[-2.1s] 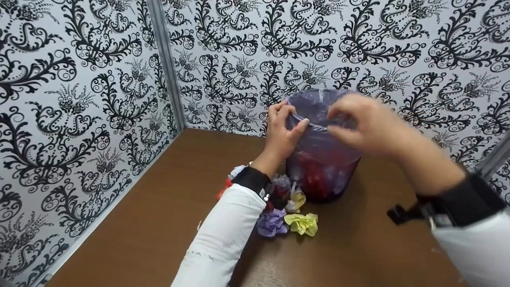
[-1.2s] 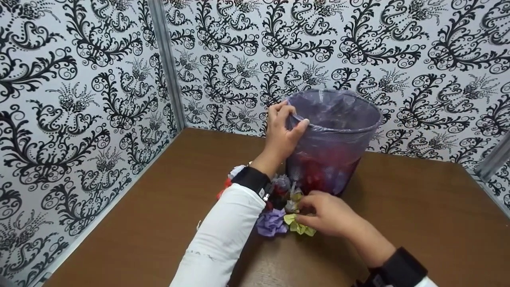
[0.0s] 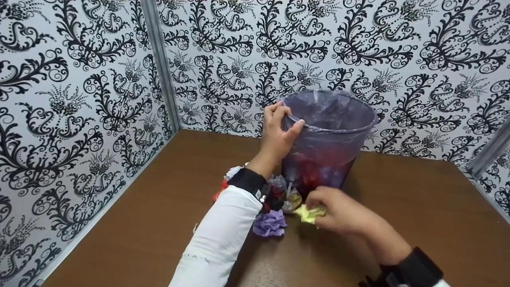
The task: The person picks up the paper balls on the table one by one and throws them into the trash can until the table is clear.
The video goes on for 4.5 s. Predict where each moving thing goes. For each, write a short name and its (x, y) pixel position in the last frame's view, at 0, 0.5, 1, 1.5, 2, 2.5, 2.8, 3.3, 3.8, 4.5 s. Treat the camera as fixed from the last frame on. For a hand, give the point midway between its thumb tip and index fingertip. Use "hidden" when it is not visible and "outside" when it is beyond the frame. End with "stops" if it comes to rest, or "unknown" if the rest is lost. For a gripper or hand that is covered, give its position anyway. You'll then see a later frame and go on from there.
yellow paper ball: (309, 213) (343, 144) (351, 81) (334, 97) (325, 118) hidden hidden hidden hidden hidden
purple paper ball: (269, 224) (269, 224) (269, 224) (269, 224) (269, 224) (269, 224) (269, 224) (269, 224) (269, 225) (271, 235)
right hand: (315, 217) (343, 150) (354, 87) (338, 99) (333, 110) (314, 134) (308, 179) (281, 218) (279, 233) (283, 240)

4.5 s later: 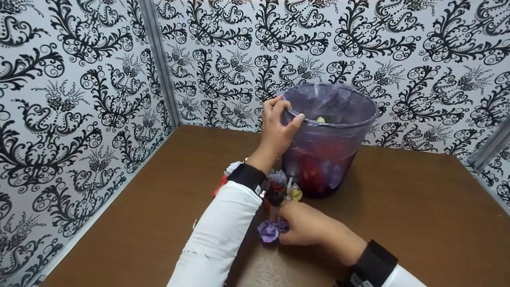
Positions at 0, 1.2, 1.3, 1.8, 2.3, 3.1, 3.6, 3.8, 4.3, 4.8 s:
purple paper ball: (271, 230) (345, 117) (349, 105) (340, 83) (334, 102) hidden hidden hidden hidden hidden
yellow and white paper ball: (293, 192) (293, 192) (293, 192) (293, 192) (293, 192) (293, 192) (293, 192) (293, 192) (293, 192) (295, 203)
right hand: (284, 235) (356, 123) (358, 111) (351, 89) (345, 107) (329, 116) (311, 173) (300, 187) (288, 204) (290, 204)

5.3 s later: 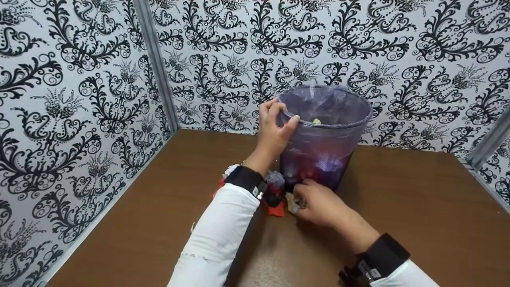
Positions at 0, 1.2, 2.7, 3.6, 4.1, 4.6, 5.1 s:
yellow and white paper ball: (295, 204) (325, 157) (324, 113) hidden hidden hidden hidden
right hand: (297, 207) (329, 163) (329, 110) (320, 152) (277, 201) (273, 206) (282, 212)

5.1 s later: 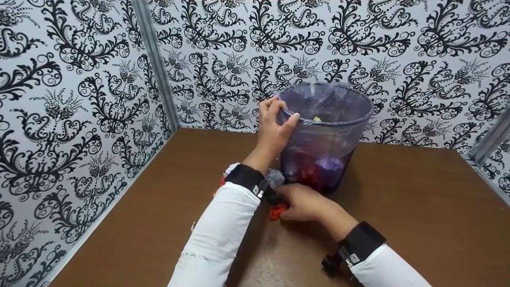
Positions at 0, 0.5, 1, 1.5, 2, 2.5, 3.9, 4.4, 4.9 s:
red paper ball: (278, 210) (299, 193) (325, 167) (349, 130) (344, 85) (329, 99) hidden hidden hidden
right hand: (283, 210) (300, 196) (325, 171) (349, 137) (347, 92) (332, 104) (309, 158) (274, 181) (266, 189)

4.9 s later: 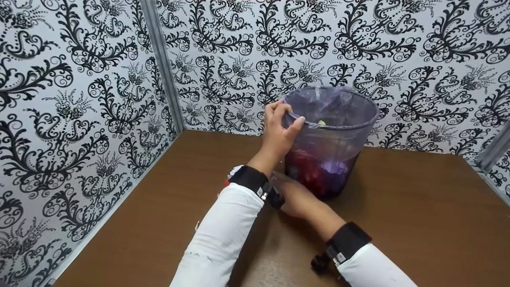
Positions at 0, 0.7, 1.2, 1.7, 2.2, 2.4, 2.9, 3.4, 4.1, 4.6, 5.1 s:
white paper ball: hidden hidden (304, 187) (339, 136) (348, 87) (347, 84) (344, 108) hidden hidden hidden hidden
right hand: (270, 192) (280, 203) (301, 193) (333, 144) (341, 95) (341, 92) (342, 109) (338, 110) (344, 133) stops

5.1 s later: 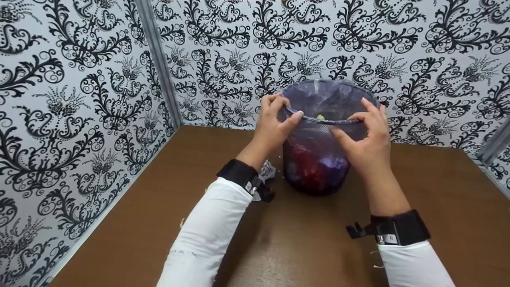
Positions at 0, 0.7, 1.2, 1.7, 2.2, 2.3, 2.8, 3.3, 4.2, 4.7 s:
white paper ball: hidden hidden (228, 207) (228, 207) (231, 206) (231, 206) (232, 206) (239, 179) (284, 86) (313, 83)
left hand: (297, 112) (289, 102) (261, 106) (236, 176) (233, 207) (233, 207) (234, 208) (241, 186) (286, 90) (317, 87)

